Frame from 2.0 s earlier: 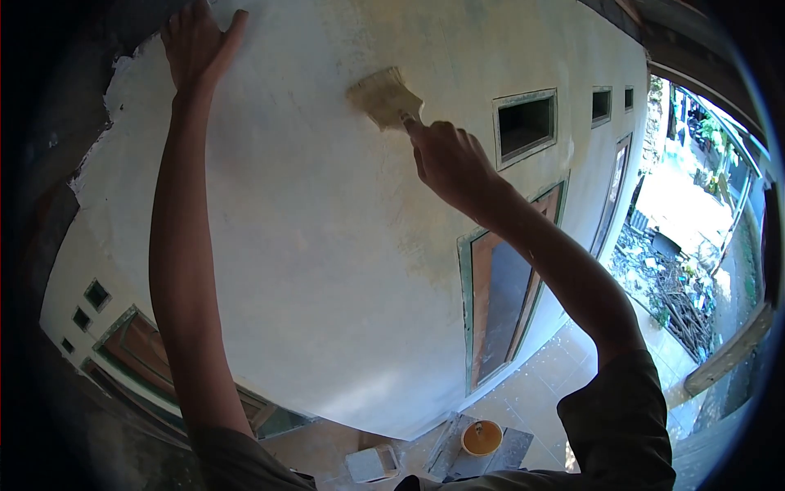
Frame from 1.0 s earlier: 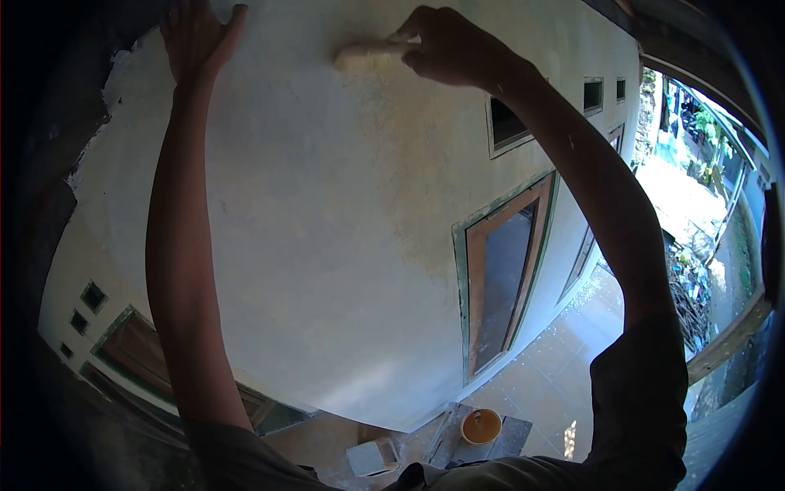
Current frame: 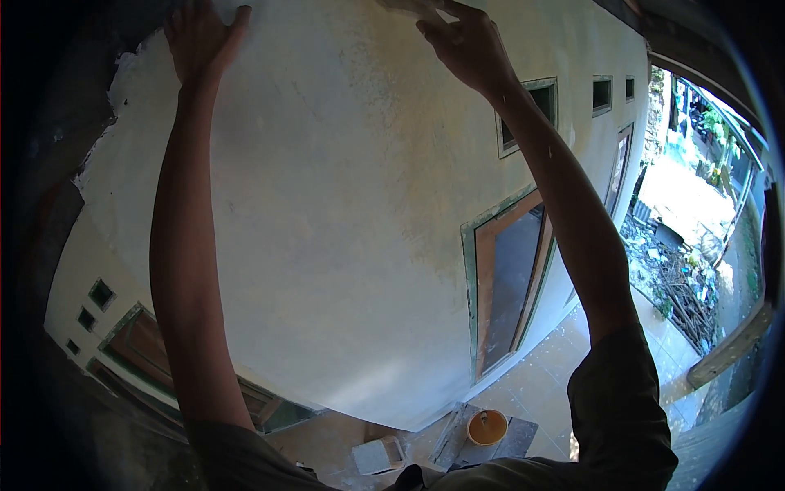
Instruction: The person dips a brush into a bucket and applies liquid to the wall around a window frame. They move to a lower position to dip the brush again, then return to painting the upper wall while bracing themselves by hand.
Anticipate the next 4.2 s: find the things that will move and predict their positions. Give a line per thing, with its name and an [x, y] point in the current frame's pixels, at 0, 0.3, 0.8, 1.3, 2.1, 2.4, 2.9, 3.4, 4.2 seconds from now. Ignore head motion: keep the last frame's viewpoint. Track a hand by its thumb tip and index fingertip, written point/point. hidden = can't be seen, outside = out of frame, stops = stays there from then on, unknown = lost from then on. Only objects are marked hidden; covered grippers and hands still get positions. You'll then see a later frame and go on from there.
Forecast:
wide wooden-handled paintbrush: [415, 6] [414, 25] [413, 54] [413, 80] [467, 287] [440, 165] hidden hidden [471, 307]
left hand: [238, 10]/outside [237, 11]/outside [224, 7]/outside [212, 10]/outside [213, 17]/outside [221, 9]/[198, 0] unknown
right hand: [428, 22]/[431, 8] outside [409, 16]/[413, 15] [438, 121]/[428, 97] [484, 292]/[478, 285] [465, 159]/[459, 156] unknown

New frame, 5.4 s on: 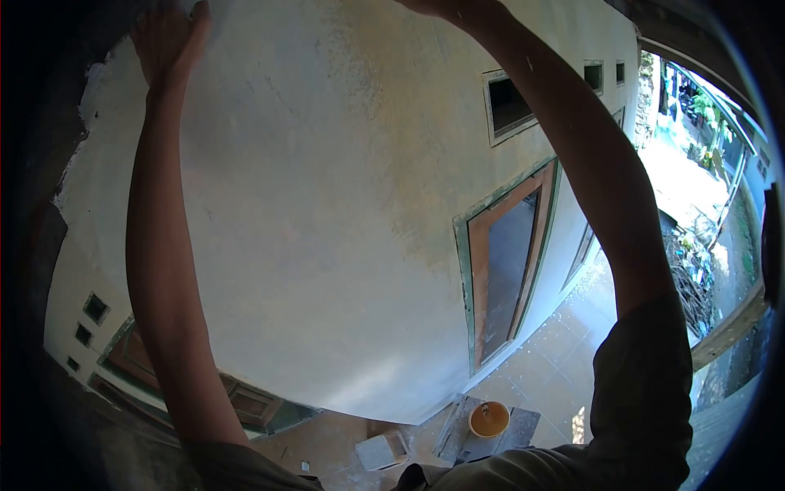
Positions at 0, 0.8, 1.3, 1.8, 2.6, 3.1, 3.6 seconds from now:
wide wooden-handled paintbrush: hidden [470, 281] [390, 21] [443, 127] [486, 245] [439, 53] hidden
right hand: outside [490, 276]/[479, 265] [423, 14]/[419, 17] outside [506, 244]/[497, 235] [468, 48]/[453, 39] unknown

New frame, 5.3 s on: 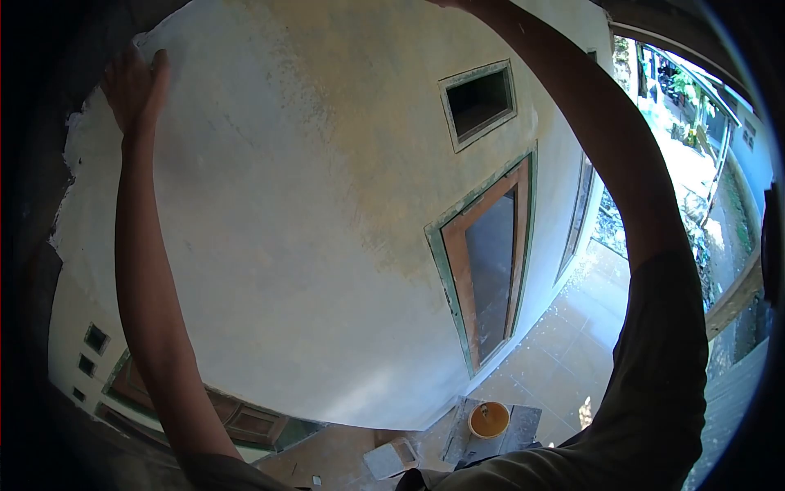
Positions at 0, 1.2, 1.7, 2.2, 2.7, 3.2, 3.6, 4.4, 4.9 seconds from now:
wide wooden-handled paintbrush: hidden [443, 58] [408, 43] [486, 228] [421, 60] outside [480, 211] [416, 118] [352, 44]
right hand: outside [474, 71]/[472, 59] [431, 70]/[423, 50] [505, 228]/[495, 223] [449, 70]/[442, 55] outside [505, 219]/[496, 212] outside [384, 76]/[370, 53]

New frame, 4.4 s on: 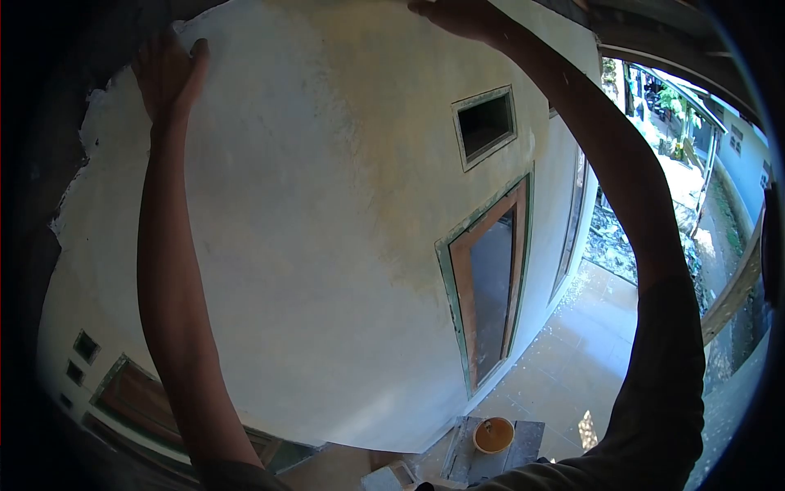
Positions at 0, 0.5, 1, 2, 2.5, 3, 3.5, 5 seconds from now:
wide wooden-handled paintbrush: [438, 136] [385, 62] [474, 299] [508, 427] [497, 423] [496, 428] [495, 429] [510, 435]
left hand: [195, 40]/[170, 35] [191, 43]/[162, 27] [203, 34]/[173, 32] [403, 344]/[415, 326] [399, 347]/[414, 334] stops
right hand: [420, 3]/outside [413, 95]/[400, 72] [495, 319]/[485, 301] [514, 433]/[516, 432] [499, 431]/[501, 429] [494, 436]/[497, 437] [493, 438]/[495, 439] [519, 440]/[520, 444]

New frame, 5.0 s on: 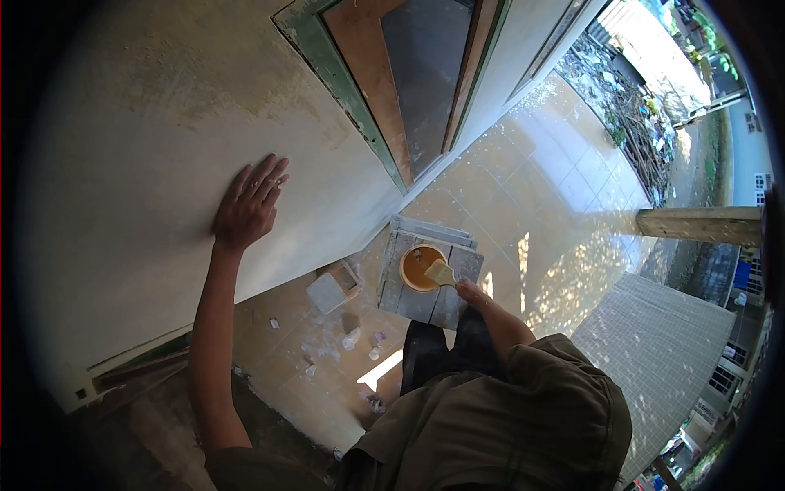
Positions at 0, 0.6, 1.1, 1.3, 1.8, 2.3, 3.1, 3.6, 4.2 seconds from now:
wide wooden-handled paintbrush: [443, 275] [443, 278] [444, 275] [442, 275] [446, 278] [440, 238] hidden hidden hidden
right hand: [453, 285]/[453, 289] [455, 292]/[453, 288] [457, 291]/[454, 285] [456, 290]/[453, 286] [456, 295]/[458, 286] [463, 265]/[466, 259] unknown

